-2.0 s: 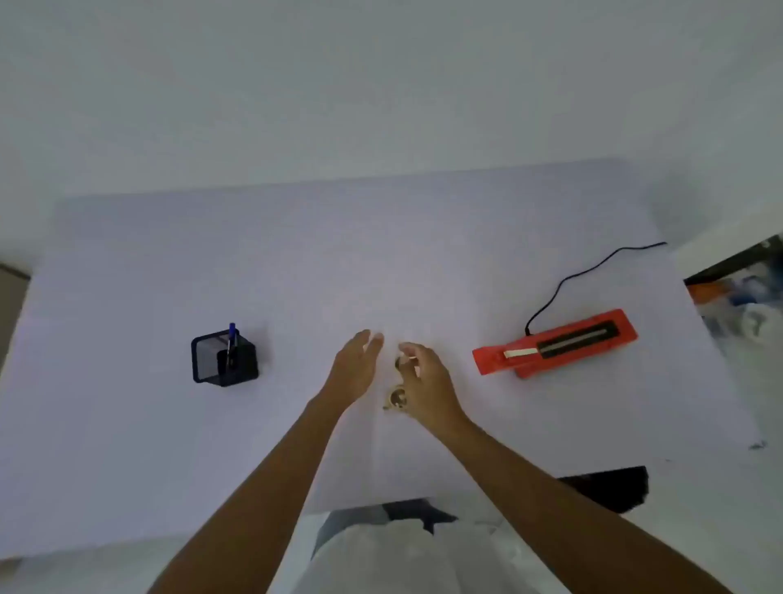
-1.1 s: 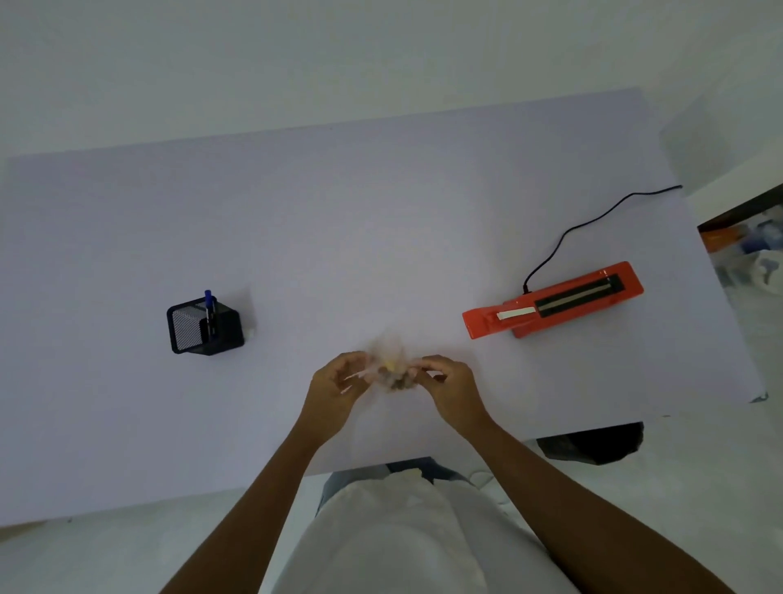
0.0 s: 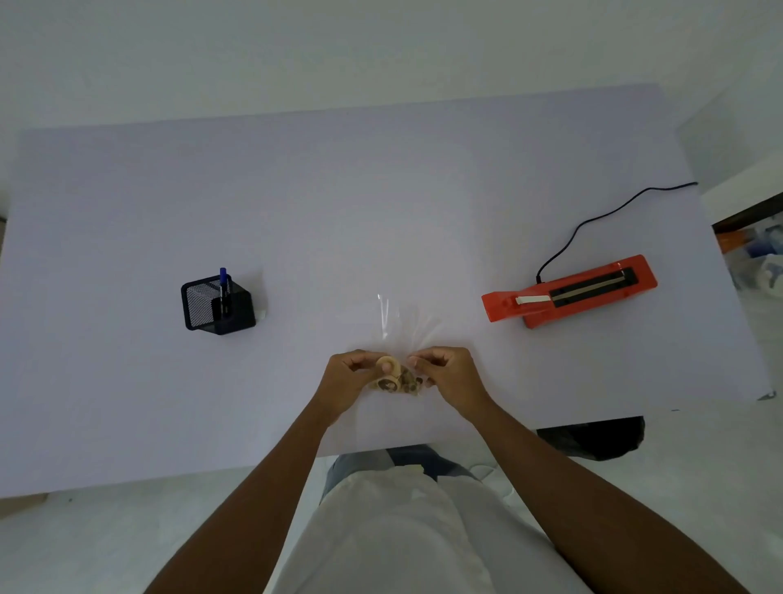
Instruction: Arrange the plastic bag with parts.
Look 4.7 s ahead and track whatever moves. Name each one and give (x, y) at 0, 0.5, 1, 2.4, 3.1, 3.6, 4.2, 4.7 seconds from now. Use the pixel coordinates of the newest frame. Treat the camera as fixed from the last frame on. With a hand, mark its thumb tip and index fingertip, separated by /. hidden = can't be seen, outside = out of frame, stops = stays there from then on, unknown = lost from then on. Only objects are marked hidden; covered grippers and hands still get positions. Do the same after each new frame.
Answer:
left hand: (388, 363)/(389, 360) (379, 348)/(383, 347) (368, 357)/(369, 360) (376, 352)/(366, 360) stops
right hand: (415, 357)/(413, 358) (408, 356)/(405, 356) (407, 361)/(407, 365) (386, 334)/(382, 336) (416, 295)/(409, 292) (391, 304)/(383, 305) (398, 333)/(390, 333) (429, 296)/(428, 296)

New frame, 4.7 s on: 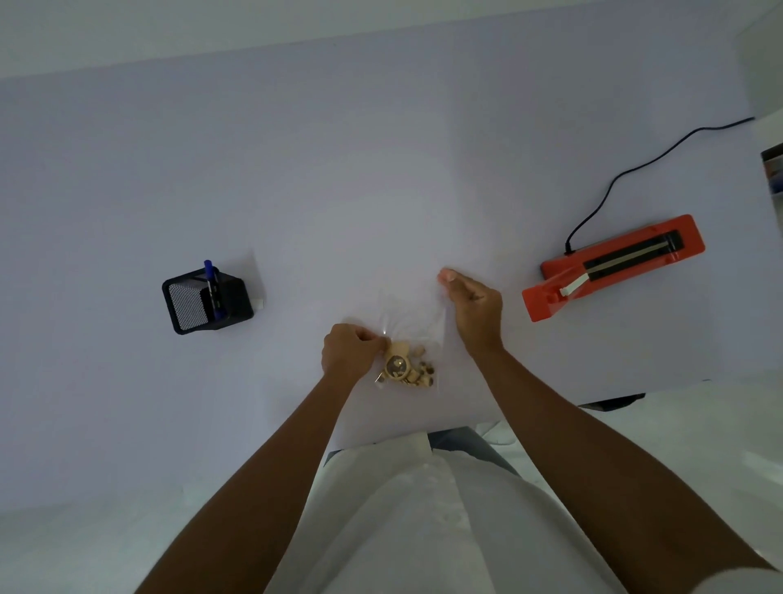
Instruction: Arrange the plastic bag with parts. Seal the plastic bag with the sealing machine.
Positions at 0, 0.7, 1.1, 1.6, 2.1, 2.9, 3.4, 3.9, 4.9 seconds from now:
clear plastic bag with parts: (409, 352) (396, 372) (416, 385) (558, 390) (640, 350) (665, 318) stops
orange heat sealing machine: (621, 261) (621, 261) (621, 261) (621, 261) (621, 261) (621, 261) (652, 260) (667, 258) (648, 251)
left hand: (388, 338)/(380, 348) (380, 351)/(378, 356) (396, 365)/(398, 370) (533, 371)/(529, 374) (622, 341)/(614, 343) (576, 309)/(542, 295) (591, 290)/(576, 267) (663, 268)/(655, 238) (666, 261)/(647, 238)
right hand: (448, 277)/(445, 275) (413, 356)/(413, 351) (435, 368)/(432, 369) (574, 368)/(562, 373) (661, 337)/(644, 342) (677, 297)/(674, 305) (679, 297)/(674, 307) (674, 294)/(677, 305) (671, 297)/(667, 308)

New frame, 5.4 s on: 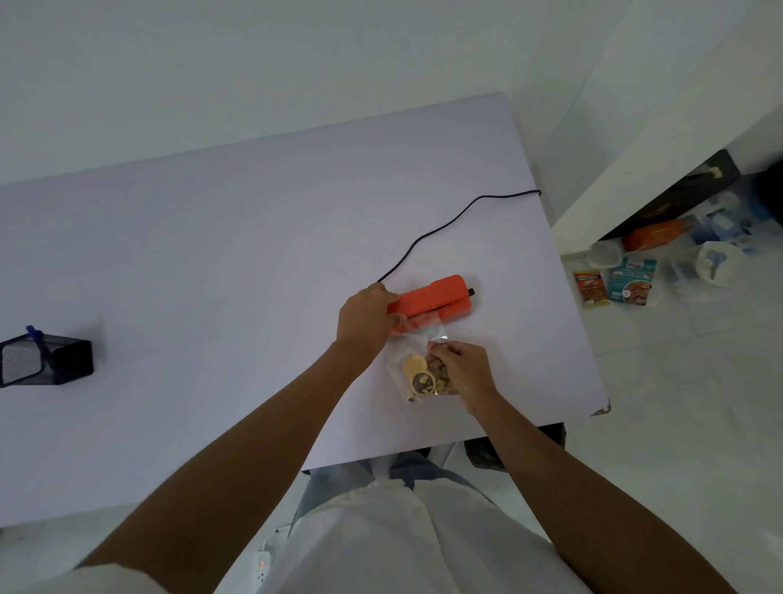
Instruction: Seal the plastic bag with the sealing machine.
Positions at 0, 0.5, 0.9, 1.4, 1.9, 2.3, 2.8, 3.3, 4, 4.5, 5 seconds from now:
clear plastic bag with parts: (420, 365) (419, 364) (420, 364) (422, 366) (421, 369) (419, 369) (413, 365) (414, 358) (408, 353) (387, 352) (271, 410)
orange heat sealing machine: (416, 306) (417, 305) (418, 305) (420, 304) (410, 310) (399, 319) (401, 312) stops
left hand: (400, 312)/(398, 302) (405, 311)/(396, 302) (407, 313)/(395, 305) (406, 313)/(394, 309) (370, 315)/(369, 295) (305, 345)/(302, 328) (364, 354)/(374, 363) (378, 340)/(391, 348) (372, 339)/(385, 336) (344, 330)/(357, 332) (223, 396)/(238, 394)
right hand: (429, 347)/(428, 357) (430, 347)/(428, 358) (430, 346)/(428, 357) (430, 346)/(429, 357) (428, 348)/(428, 358) (428, 352)/(428, 362) (427, 348)/(427, 362) (425, 339)/(425, 348) (407, 334)/(411, 337) (405, 339)/(404, 340) (297, 396)/(289, 395)

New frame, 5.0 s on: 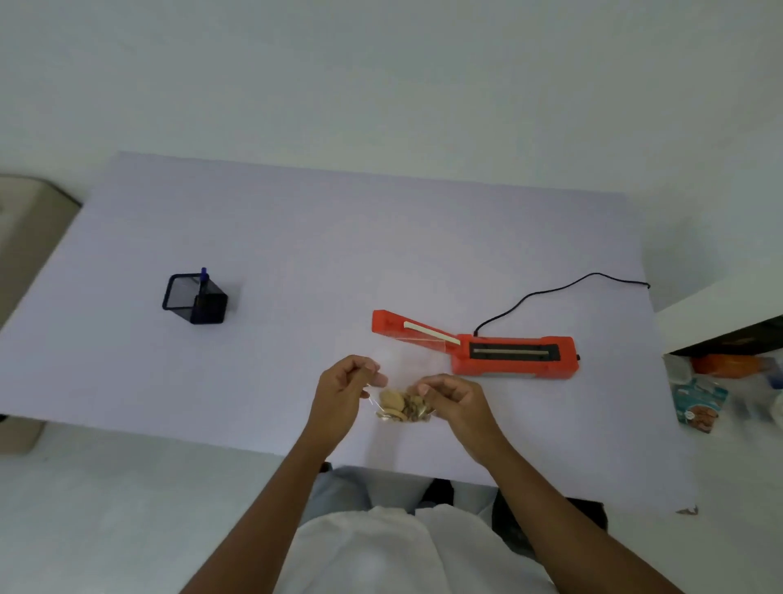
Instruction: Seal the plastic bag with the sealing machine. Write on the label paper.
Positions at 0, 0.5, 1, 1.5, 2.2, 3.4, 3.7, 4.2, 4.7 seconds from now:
clear plastic bag with parts: (403, 394) (302, 358) (303, 370) (307, 367) (317, 360) stops
black mesh pen holder: (196, 299) (196, 299) (196, 299) (196, 299) (193, 299) (152, 290) stops
blue marker pen: (202, 285) (202, 285) (202, 285) (202, 285) (196, 291) (219, 291) (219, 299) (219, 300) (259, 307)
left hand: (365, 370)/(377, 373) (267, 339)/(273, 340) (271, 347)/(275, 351) (274, 343)/(275, 348) (159, 287)/(153, 281) (119, 282)/(122, 283) (137, 281)/(147, 274) (169, 310)/(157, 327) (151, 333)/(148, 342)
right hand: (422, 391)/(414, 388) (307, 347)/(303, 348) (307, 353)/(305, 359) (313, 345)/(334, 341) (187, 274)/(204, 278) (199, 274)/(194, 266) (205, 271)/(173, 289) (196, 306)/(177, 301) (234, 301)/(222, 299)

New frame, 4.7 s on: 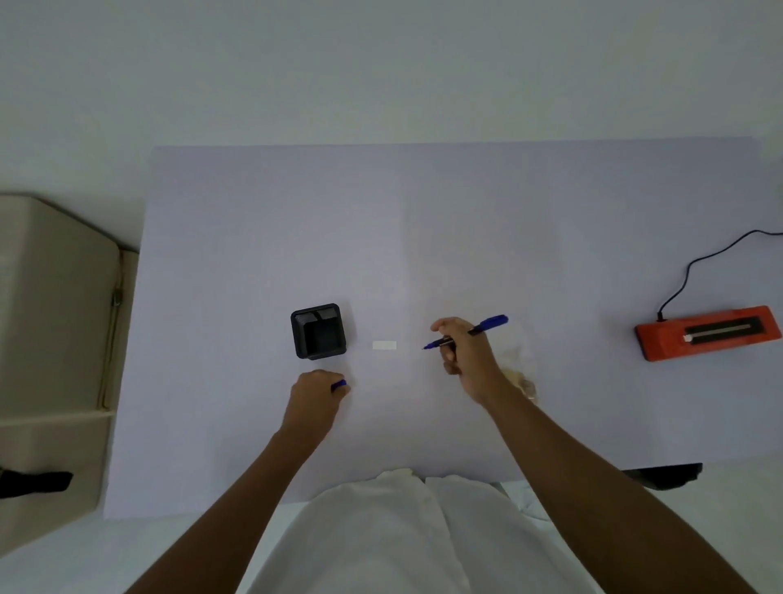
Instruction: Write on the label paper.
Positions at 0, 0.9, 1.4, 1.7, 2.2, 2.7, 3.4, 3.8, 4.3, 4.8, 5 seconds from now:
blue marker pen: (466, 332) (435, 349) (442, 345) (441, 341) (432, 342) (428, 338) (419, 361) (413, 358) stops
small white label paper: (384, 345) (384, 345) (389, 343) (389, 348) (397, 346) (404, 337) (392, 363) hidden hidden hidden hidden
left hand: (343, 384)/(338, 394) (327, 385)/(326, 386) (375, 360)/(378, 341) (376, 355)/(379, 343) (383, 350)/(384, 351) (400, 340)/(401, 338) (390, 364)/(390, 365) stops
right hand: (444, 333)/(433, 333) (412, 347)/(406, 354) (420, 341)/(414, 347) (420, 340)/(413, 346) (408, 332)/(412, 336) (412, 335)/(412, 321) (394, 342)/(394, 358) (396, 349)/(406, 369) stops

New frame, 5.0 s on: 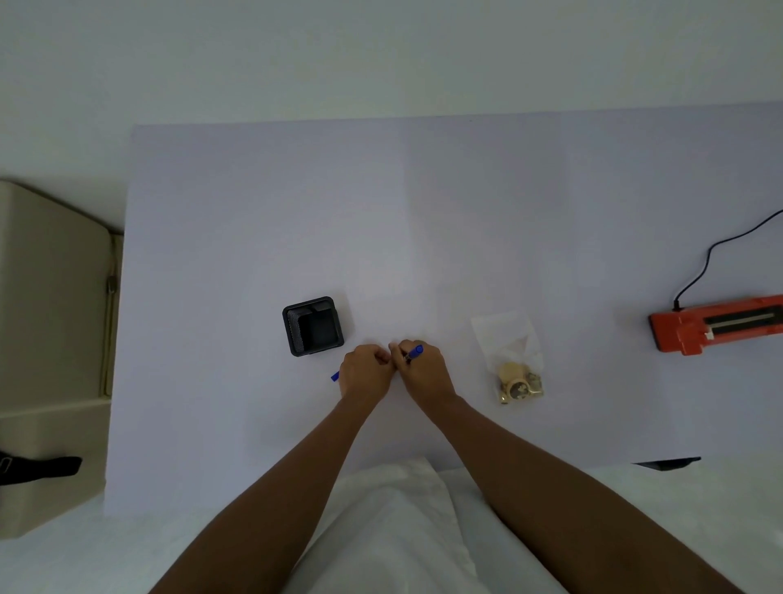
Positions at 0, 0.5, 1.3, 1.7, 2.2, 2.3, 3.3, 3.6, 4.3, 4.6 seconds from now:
blue marker pen: (412, 354) (417, 352) (418, 358) (419, 358) (418, 364) (419, 365) (429, 366) (421, 376) (382, 351) (386, 344)
small blue pen cap: (335, 376) (335, 376) (335, 376) (335, 376) (335, 376) (335, 376) (337, 376) (338, 376) (321, 337) (329, 340)
left hand: (390, 353)/(391, 364) (393, 357)/(392, 364) (393, 356)/(391, 364) (392, 357)/(391, 364) (390, 353)/(391, 364) (392, 354)/(391, 363) (357, 372)/(348, 360) (336, 377)/(335, 383) (310, 339)/(328, 329) (321, 339)/(339, 330)
right hand: (395, 345)/(402, 365) (402, 342)/(411, 365) (403, 346)/(410, 367) (408, 345)/(414, 367) (401, 353)/(406, 374) (403, 352)/(407, 373) (405, 352)/(415, 378) (390, 355)/(392, 379) (351, 316)/(338, 338) (350, 315)/(341, 329)

